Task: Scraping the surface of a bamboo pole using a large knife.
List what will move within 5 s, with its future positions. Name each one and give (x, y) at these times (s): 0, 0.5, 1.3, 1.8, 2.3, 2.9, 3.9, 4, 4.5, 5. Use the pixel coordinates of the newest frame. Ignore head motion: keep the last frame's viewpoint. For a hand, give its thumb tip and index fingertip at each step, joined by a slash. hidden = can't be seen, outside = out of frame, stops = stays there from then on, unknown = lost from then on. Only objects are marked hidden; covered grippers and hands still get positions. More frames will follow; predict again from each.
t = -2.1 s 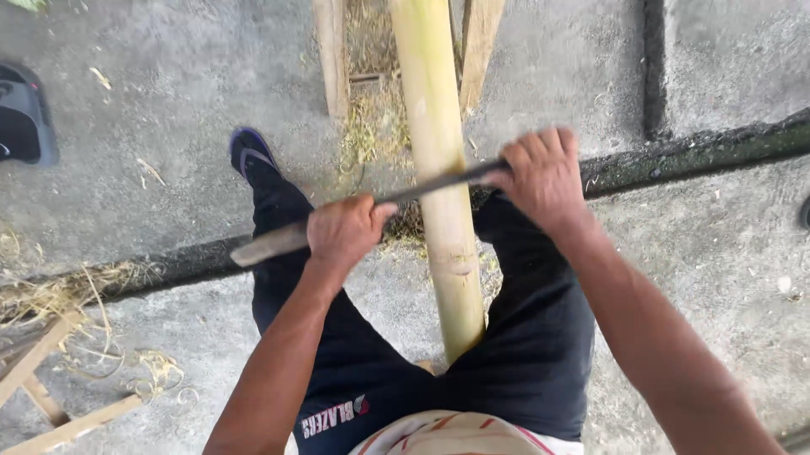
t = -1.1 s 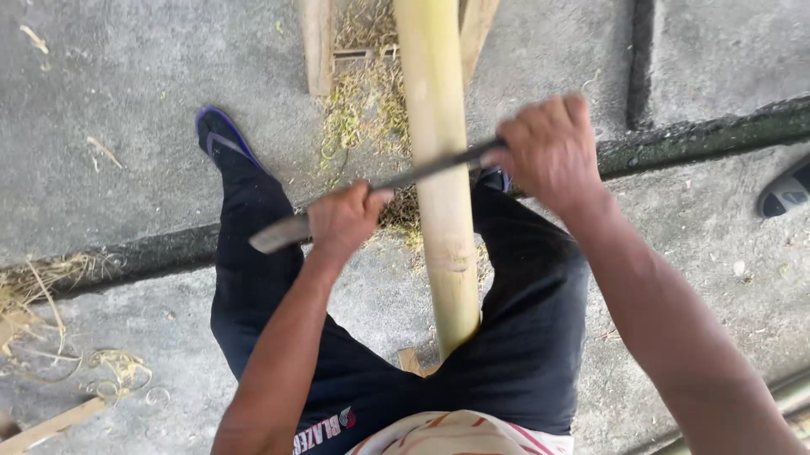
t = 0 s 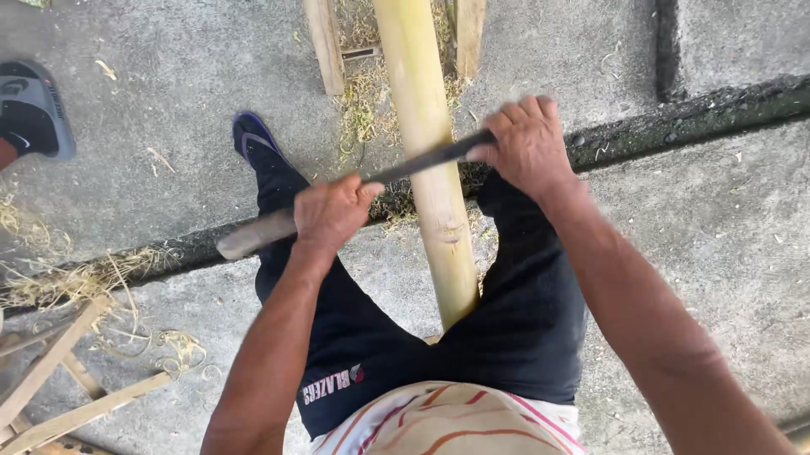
large knife with wooden handle: (387, 176) (399, 217) (383, 189) (387, 247) (390, 254) (383, 197) (385, 219) (383, 206) (383, 212) (385, 221)
left hand: (384, 194)/(358, 204) (392, 226)/(367, 237) (380, 205)/(353, 218) (379, 241)/(356, 246) (387, 256)/(362, 261) (382, 218)/(354, 231) (383, 229)/(357, 236) (383, 222)/(357, 232) (383, 223)/(357, 238) (380, 228)/(353, 237)
right hand: (469, 163)/(488, 135) (478, 195)/(493, 168) (462, 182)/(481, 152) (468, 237)/(489, 212) (473, 242)/(489, 214) (465, 190)/(483, 163) (468, 212)/(486, 182) (459, 196)/(476, 166) (464, 197)/(484, 169) (461, 213)/(480, 185)

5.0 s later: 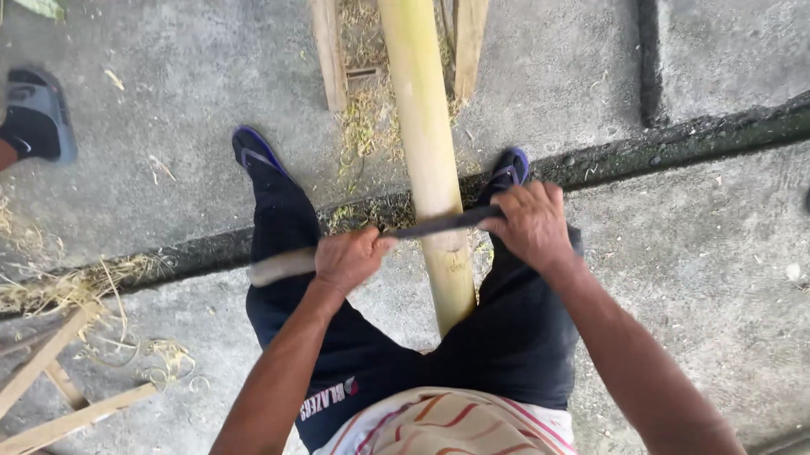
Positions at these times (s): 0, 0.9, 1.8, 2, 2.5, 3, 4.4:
large knife with wooden handle: (402, 233) (358, 278) (385, 261) (386, 260) (394, 263) (407, 254) (328, 272)
yellow bamboo pole: (423, 109) (420, 93) (428, 102) (428, 102) (428, 102) (428, 102) (437, 43)
left hand: (397, 239)/(371, 248) (355, 300)/(347, 319) (372, 268)/(351, 277) (374, 269)/(352, 279) (384, 269)/(363, 275) (402, 261)/(374, 268) (336, 293)/(338, 311)
right hand: (478, 226)/(495, 199) (459, 276)/(482, 259) (570, 204)/(581, 194) (567, 203)/(578, 195) (570, 203)/(578, 193) (580, 201)/(585, 192) (447, 200)/(488, 165)

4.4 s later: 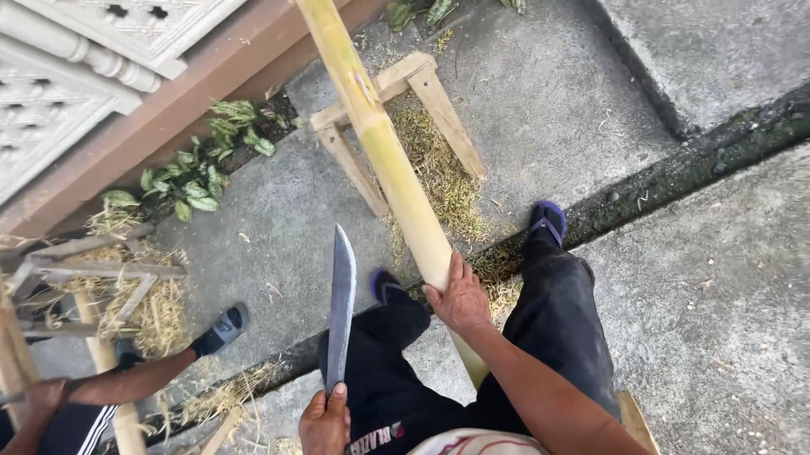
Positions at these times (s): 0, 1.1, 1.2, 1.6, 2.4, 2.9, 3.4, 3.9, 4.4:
large knife with wooden handle: (335, 367) (323, 323) (326, 330) (364, 327) (369, 264) (360, 241) (356, 236) (353, 233) (348, 226)
yellow bamboo pole: (392, 171) (398, 198) (395, 196) (381, 198) stops
left hand: (343, 385)/(347, 404) (329, 340)/(335, 349) (334, 349)/(339, 355) (365, 362)/(370, 359) (362, 283)/(354, 286) (358, 257)/(351, 260) (352, 246)/(348, 258) (348, 245)/(347, 252) (344, 242)/(340, 260)
right hand: (429, 287)/(463, 251) (416, 319)/(438, 280) (416, 316)/(438, 278) (413, 320)/(430, 276) (438, 231)/(436, 208) (409, 203)/(415, 171) (399, 181)/(414, 149) (395, 180)/(408, 147) (394, 183)/(408, 154)

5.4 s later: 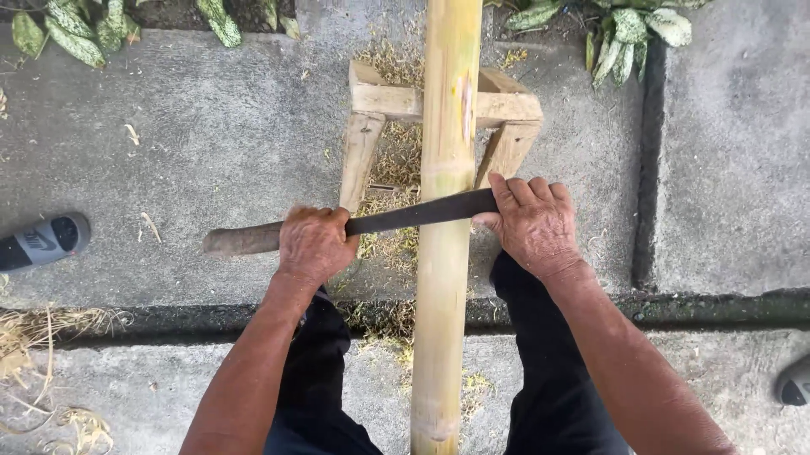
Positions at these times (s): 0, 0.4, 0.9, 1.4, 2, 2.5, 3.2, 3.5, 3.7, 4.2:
large knife with wooden handle: (375, 222) (376, 196) (379, 226) (377, 195) (378, 205) (379, 218) (380, 217) (382, 244) (364, 183) (283, 279)
left hand: (352, 233)/(340, 231) (357, 207)/(340, 220) (358, 219)/(344, 233) (353, 205)/(345, 218) (347, 216)/(337, 227) (351, 220)/(335, 226) (354, 214)/(340, 231) (360, 241)/(350, 253) (356, 193)/(344, 200) (308, 299)/(316, 277)
right hand: (475, 223)/(495, 176) (477, 193)/(499, 156) (475, 210)/(500, 171) (475, 189)/(502, 152) (484, 217)/(509, 180) (487, 212)/(509, 177) (488, 214)/(509, 176) (467, 240)/(493, 193) (459, 144)/(481, 97) (416, 273)/(417, 255)

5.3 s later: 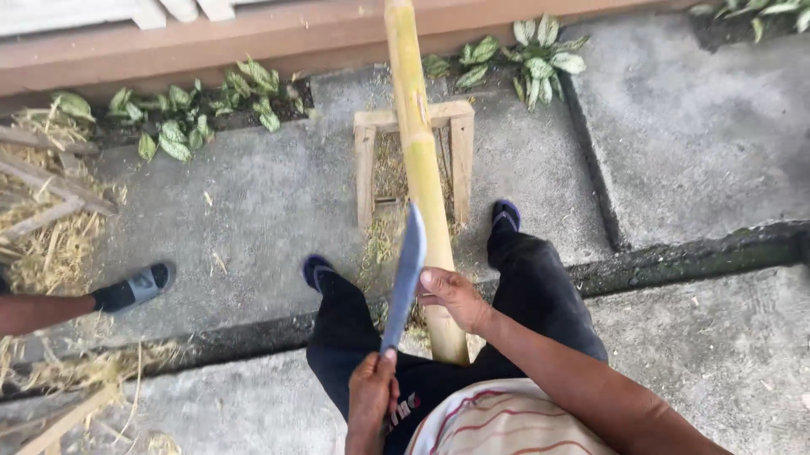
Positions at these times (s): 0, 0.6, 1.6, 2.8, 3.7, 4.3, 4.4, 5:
large knife with wooden handle: (392, 331) (366, 300) (372, 150) (370, 150) (408, 248) (388, 246) (378, 211) (365, 174)
left hand: (390, 349)/(391, 372) (370, 317)/(377, 334) (377, 147)/(358, 158) (375, 154)/(354, 168) (409, 247)/(391, 258) (381, 253)/(359, 263) (373, 214)/(350, 230) (362, 176)/(340, 189)
right hand: (424, 284)/(415, 281) (455, 260)/(460, 243) (423, 142)/(429, 133) (424, 142)/(434, 143) (463, 234)/(471, 220) (459, 232)/(468, 218) (447, 197)/(458, 186) (429, 157)/(446, 148)

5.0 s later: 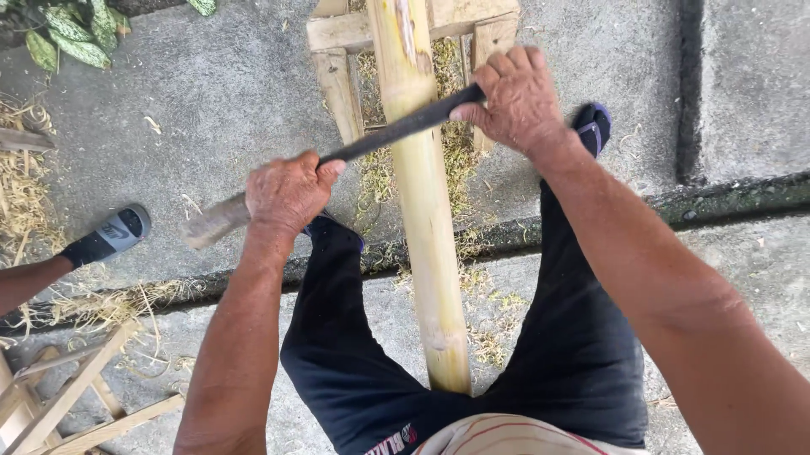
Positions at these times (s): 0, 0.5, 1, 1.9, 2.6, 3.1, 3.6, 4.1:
large knife with wooden handle: (348, 152) (386, 282) (348, 149) (357, 202) (360, 230) (355, 220) stops
left hand: (342, 161)/(315, 174) (379, 286)/(351, 294) (343, 163)/(318, 181) (355, 223)/(332, 231) (353, 235)/(324, 245) (348, 233)/(319, 244) (349, 230)/(322, 239) (348, 230)/(323, 232)
right hand: (450, 116)/(482, 87) (480, 254)/(502, 222) (445, 122)/(478, 92) (454, 183)/(477, 153) (452, 207)/(483, 186) (446, 206)/(471, 175) (444, 193)/(469, 162) (444, 197)/(468, 163)

